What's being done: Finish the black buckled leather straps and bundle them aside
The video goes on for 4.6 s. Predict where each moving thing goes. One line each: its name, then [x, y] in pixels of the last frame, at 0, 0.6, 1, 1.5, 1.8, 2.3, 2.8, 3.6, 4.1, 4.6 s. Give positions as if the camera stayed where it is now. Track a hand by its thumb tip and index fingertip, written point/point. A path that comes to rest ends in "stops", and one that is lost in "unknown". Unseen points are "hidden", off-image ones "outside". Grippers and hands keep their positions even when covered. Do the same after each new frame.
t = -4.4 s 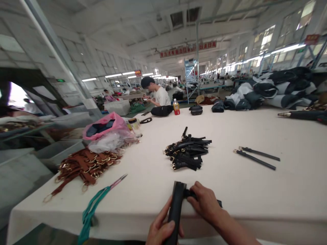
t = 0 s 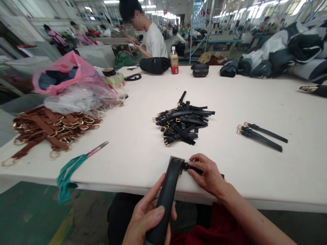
black handheld electric trimmer: [167, 199] [163, 202] [167, 202] [169, 197] [169, 196] [169, 194] [168, 188] [165, 189] [164, 188] [161, 192]
left hand: [162, 205]/[164, 175] [158, 205]/[160, 175] [161, 214]/[162, 181] [167, 201]/[166, 174] [168, 198]/[167, 171] [168, 196]/[167, 169] [167, 190]/[169, 165] [166, 185]/[169, 163] [161, 185]/[165, 164] [158, 193]/[160, 170]
right hand: [191, 170]/[187, 168] [186, 161]/[186, 163] [185, 159]/[185, 160] [186, 157]/[186, 158] [188, 164]/[186, 159] [195, 171]/[190, 160] [193, 171]/[191, 166] [196, 170]/[192, 167] [197, 171]/[196, 169] [197, 171]/[195, 169]

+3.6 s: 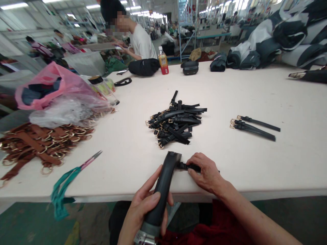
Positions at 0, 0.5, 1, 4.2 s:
left hand: [160, 190]/[163, 167] [155, 190]/[159, 168] [151, 200]/[155, 175] unknown
right hand: [193, 170]/[188, 167] [194, 171]/[192, 168] [194, 170]/[192, 168] [193, 170]/[190, 154]

